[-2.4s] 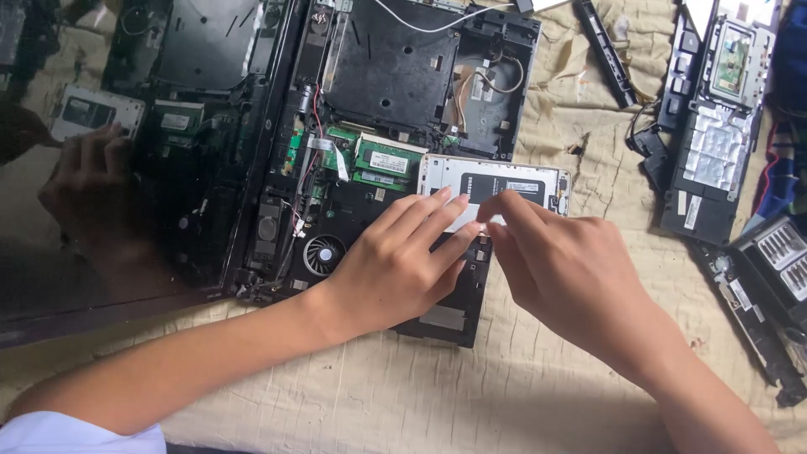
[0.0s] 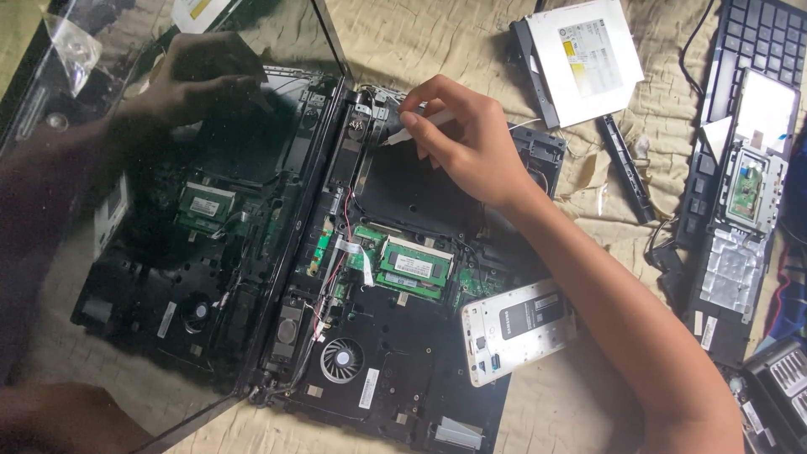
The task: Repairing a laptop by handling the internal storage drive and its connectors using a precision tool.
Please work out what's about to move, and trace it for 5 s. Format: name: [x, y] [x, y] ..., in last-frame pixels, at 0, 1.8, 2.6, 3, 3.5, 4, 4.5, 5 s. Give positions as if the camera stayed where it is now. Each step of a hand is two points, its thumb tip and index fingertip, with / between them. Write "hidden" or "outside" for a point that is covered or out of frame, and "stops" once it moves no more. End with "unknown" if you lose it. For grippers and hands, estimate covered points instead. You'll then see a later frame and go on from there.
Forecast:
white precision screwdriver: [422, 125] [407, 120] [404, 128] stops
right hand: [402, 116]/[403, 119] [393, 129]/[379, 113] [390, 134]/[376, 123] [389, 134]/[374, 123] stops

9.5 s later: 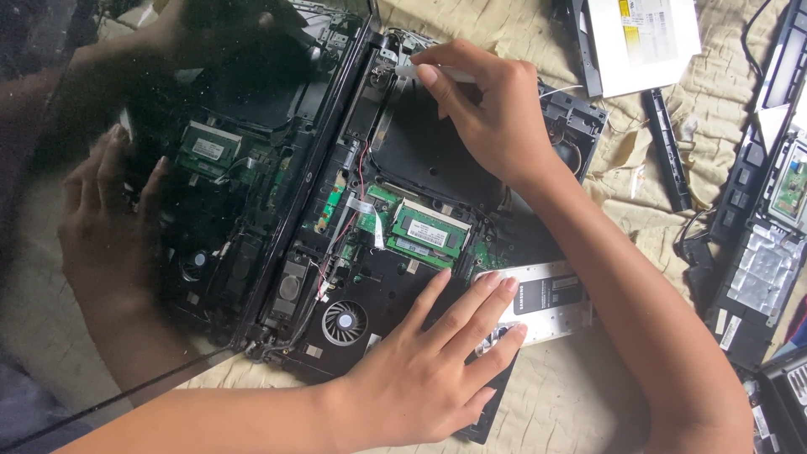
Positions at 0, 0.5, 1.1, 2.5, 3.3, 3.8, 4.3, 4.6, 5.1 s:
white precision screwdriver: [440, 73] [438, 74] [437, 75] [440, 76] [438, 77] [431, 81] [425, 91] [429, 93] [623, 248]
silver Samsung phone with back cover off: [533, 304] [533, 304] [533, 304] [533, 304] [533, 304] [533, 304] [533, 304] [533, 304] [553, 323]
left hand: [491, 391]/[520, 332] [491, 391]/[520, 332] [490, 390]/[518, 331] [490, 390]/[518, 331] [491, 390]/[519, 330] [490, 389]/[518, 330] [490, 388]/[518, 329] [487, 393]/[519, 334] [493, 402]/[523, 350]
right hand: [421, 70]/[416, 69] [418, 75]/[416, 70] [418, 73]/[414, 67] [422, 69]/[421, 71] [419, 74]/[415, 71] [416, 77]/[411, 78] [424, 80]/[418, 103] [430, 77]/[411, 94] [648, 247]/[615, 236]

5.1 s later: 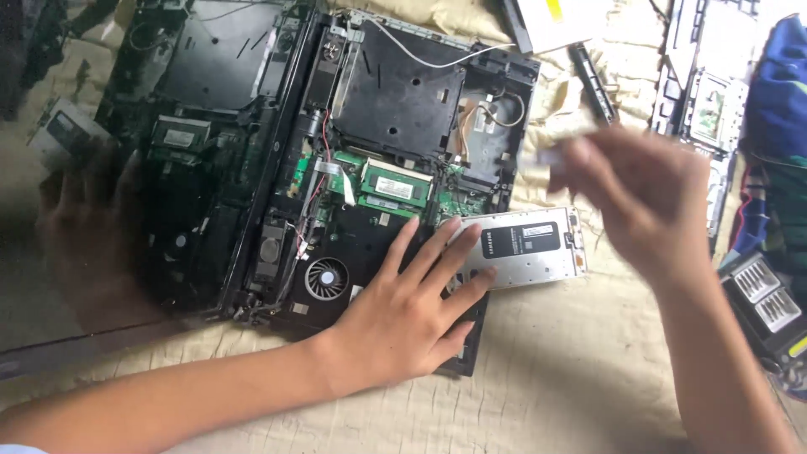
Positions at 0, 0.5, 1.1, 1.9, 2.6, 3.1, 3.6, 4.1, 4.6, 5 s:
white precision screwdriver: [555, 155] [564, 213] [556, 212] [554, 213] [553, 217] [549, 226] [549, 220] [546, 223] [502, 211] [494, 206]
right hand: [572, 146]/[548, 149] [542, 221]/[545, 206] [532, 212]/[532, 212] [532, 214]/[534, 212] [529, 220]/[534, 213] [524, 214]/[532, 228] [525, 208]/[536, 219] [521, 213]/[532, 226] [515, 223]/[506, 207] [494, 215]/[513, 206]

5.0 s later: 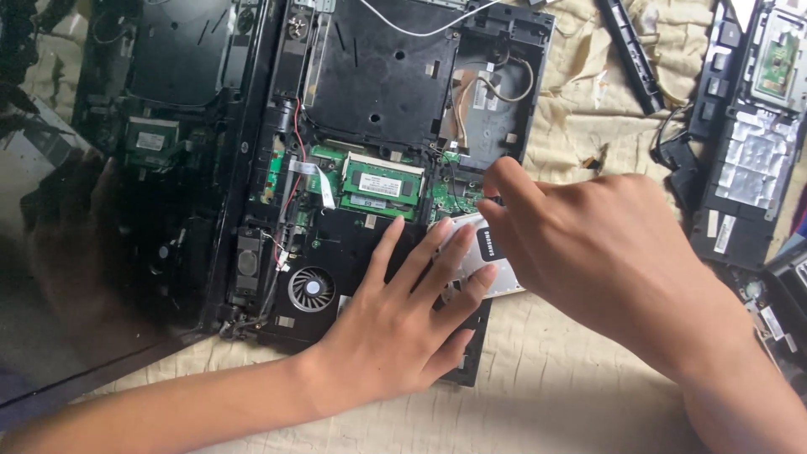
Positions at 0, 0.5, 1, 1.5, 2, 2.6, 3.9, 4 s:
white precision screwdriver: [492, 204] [484, 205] [483, 206] [472, 208] stops
right hand: [492, 216]/[515, 203] [491, 202]/[511, 192] [487, 198]/[505, 186] [476, 219]/[487, 209] [492, 202]/[502, 199] [482, 205]/[484, 172] [488, 217]/[489, 212] [490, 207]/[497, 216]

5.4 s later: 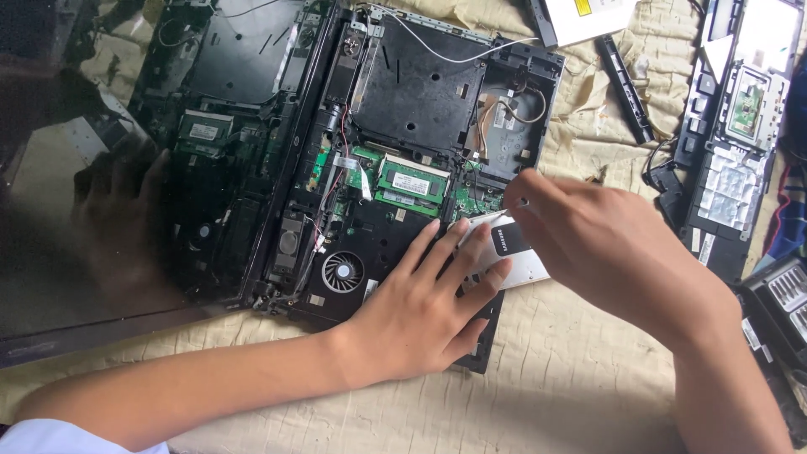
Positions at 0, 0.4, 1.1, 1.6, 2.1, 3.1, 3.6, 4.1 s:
white precision screwdriver: [511, 209] [497, 216] [502, 207] [512, 198] [437, 85] [404, 47] stops
left hand: [488, 324]/[513, 260] [486, 324]/[506, 267] [485, 327]/[503, 268] [486, 325]/[503, 271] [483, 323]/[507, 267] [484, 300]/[504, 268] [479, 306]/[505, 268] [480, 308]/[503, 269]
right hand: [520, 217]/[536, 225] [524, 199]/[522, 207] [510, 205]/[507, 205] [521, 203]/[514, 175] [441, 97]/[411, 87] [390, 48]/[386, 34] [390, 58]/[381, 43] [386, 53]/[382, 40]

